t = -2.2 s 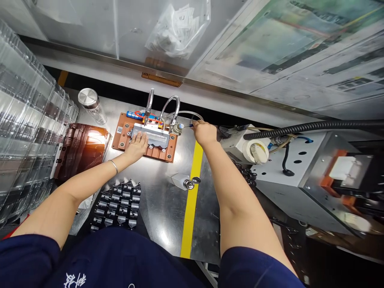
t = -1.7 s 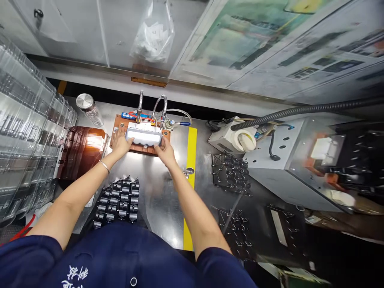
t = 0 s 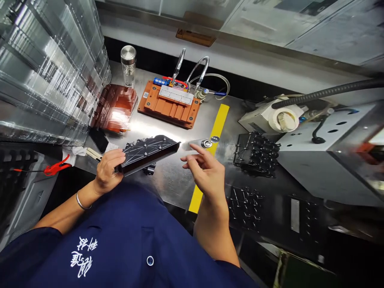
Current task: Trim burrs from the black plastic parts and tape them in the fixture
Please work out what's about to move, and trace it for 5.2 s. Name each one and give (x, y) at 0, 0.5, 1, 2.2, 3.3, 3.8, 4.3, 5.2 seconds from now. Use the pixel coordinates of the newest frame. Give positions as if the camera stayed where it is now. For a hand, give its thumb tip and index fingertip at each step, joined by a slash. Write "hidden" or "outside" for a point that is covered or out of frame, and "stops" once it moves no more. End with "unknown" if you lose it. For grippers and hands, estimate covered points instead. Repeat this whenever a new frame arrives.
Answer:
black plastic part: (149, 154) (30, 32) outside outside hidden hidden hidden hidden
amber tape strip: hidden hidden hidden (114, 113) (193, 125) (192, 122) (179, 102) (180, 94)
left hand: (124, 164)/(126, 160) (23, 76)/outside (49, 86)/(60, 75) (116, 126)/(119, 128) (204, 102)/(207, 103) (218, 105)/(217, 108) (168, 97)/(163, 100) (165, 92)/(161, 91)
right hand: (185, 157)/(184, 145) (178, 153)/(176, 145) (113, 136)/(113, 127) (115, 123)/(116, 126) (200, 140)/(193, 139) (205, 127)/(198, 128) (198, 107)/(197, 109) (193, 104)/(196, 106)

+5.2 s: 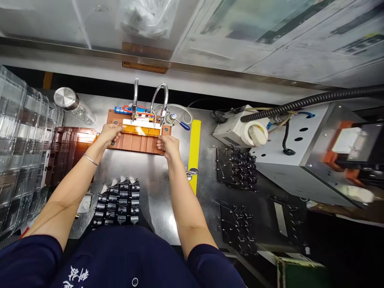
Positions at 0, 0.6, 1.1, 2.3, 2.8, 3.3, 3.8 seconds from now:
black plastic part: (134, 202) (134, 202) (134, 202) (134, 202) (134, 202) (135, 200) (140, 142)
amber tape strip: (141, 130) (131, 131) (136, 142) (140, 131) stops
left hand: (124, 129)/(119, 131) (123, 130)/(120, 131) (122, 135)/(120, 137) (123, 129)/(119, 130) (124, 130)/(119, 130) (114, 134)/(113, 138) (133, 156)/(136, 150)
right hand: (158, 136)/(161, 139) (148, 166)/(150, 167) (156, 141)/(157, 142) (159, 133)/(163, 139) (158, 132)/(161, 135) (127, 210)/(133, 196) (140, 153)/(134, 144)

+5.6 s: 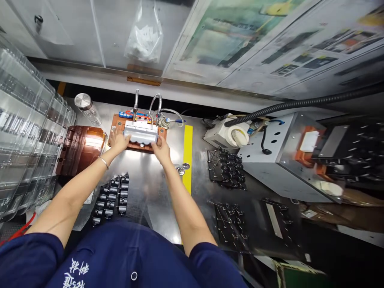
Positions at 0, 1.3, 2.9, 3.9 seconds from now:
black plastic part: (141, 134) outside hidden hidden
stack of clear trays filled with black parts: (27, 92) (27, 92) (27, 92) outside
left hand: (129, 136)/(123, 130) outside unknown
right hand: (151, 144)/(157, 135) (122, 105)/(127, 104) (130, 112)/(134, 111) outside

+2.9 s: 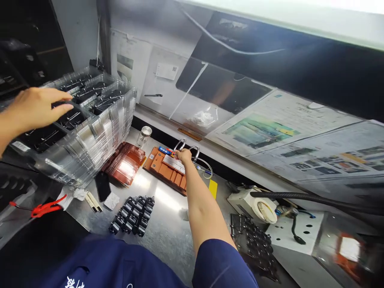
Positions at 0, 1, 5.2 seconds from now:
right hand: (174, 149)/(175, 149) (94, 151)/(95, 142) unknown

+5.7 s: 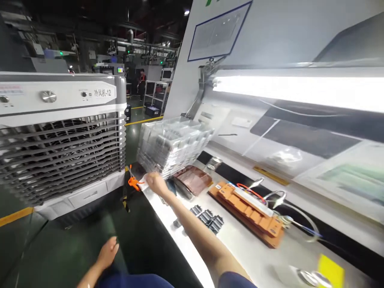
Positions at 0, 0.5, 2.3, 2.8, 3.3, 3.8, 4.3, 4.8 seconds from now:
amber tape strip: hidden hidden hidden hidden hidden hidden (211, 191) (232, 195)
empty clear plastic tray: (177, 132) (180, 137) hidden hidden (175, 132) (169, 128) stops
left hand: (125, 249)/(126, 243) (178, 158)/(175, 150) (177, 163)/(179, 157) (175, 160)/(177, 152) (173, 134)/(175, 130) (194, 180)/(192, 178) (206, 187)/(201, 189) (232, 203)/(227, 205)
right hand: (147, 177)/(146, 179) (171, 143)/(175, 147) unknown

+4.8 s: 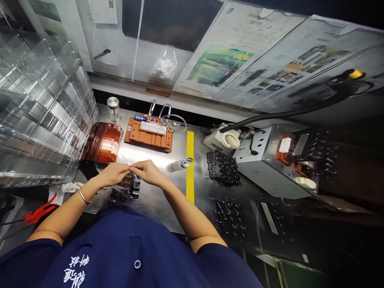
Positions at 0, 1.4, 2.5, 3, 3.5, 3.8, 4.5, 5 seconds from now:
black plastic part: (136, 186) (136, 186) (136, 186) (136, 186) (136, 186) (136, 186) (150, 158) (155, 133)
amber tape strip: (127, 161) (210, 138) (163, 121) (161, 121) (161, 121) (161, 122) (163, 114) (163, 114)
left hand: (129, 171)/(128, 176) (194, 132)/(193, 128) (145, 128)/(143, 130) (145, 129)/(143, 131) (144, 128)/(142, 129) (146, 128)/(142, 129) (141, 133)/(141, 132) (149, 137)/(152, 136)
right hand: (130, 169)/(127, 172) (183, 165)/(178, 165) (170, 136)/(170, 138) (169, 137)/(169, 139) (167, 136)/(168, 138) (167, 137)/(168, 139) (152, 163)/(152, 158) (158, 141)/(157, 137)

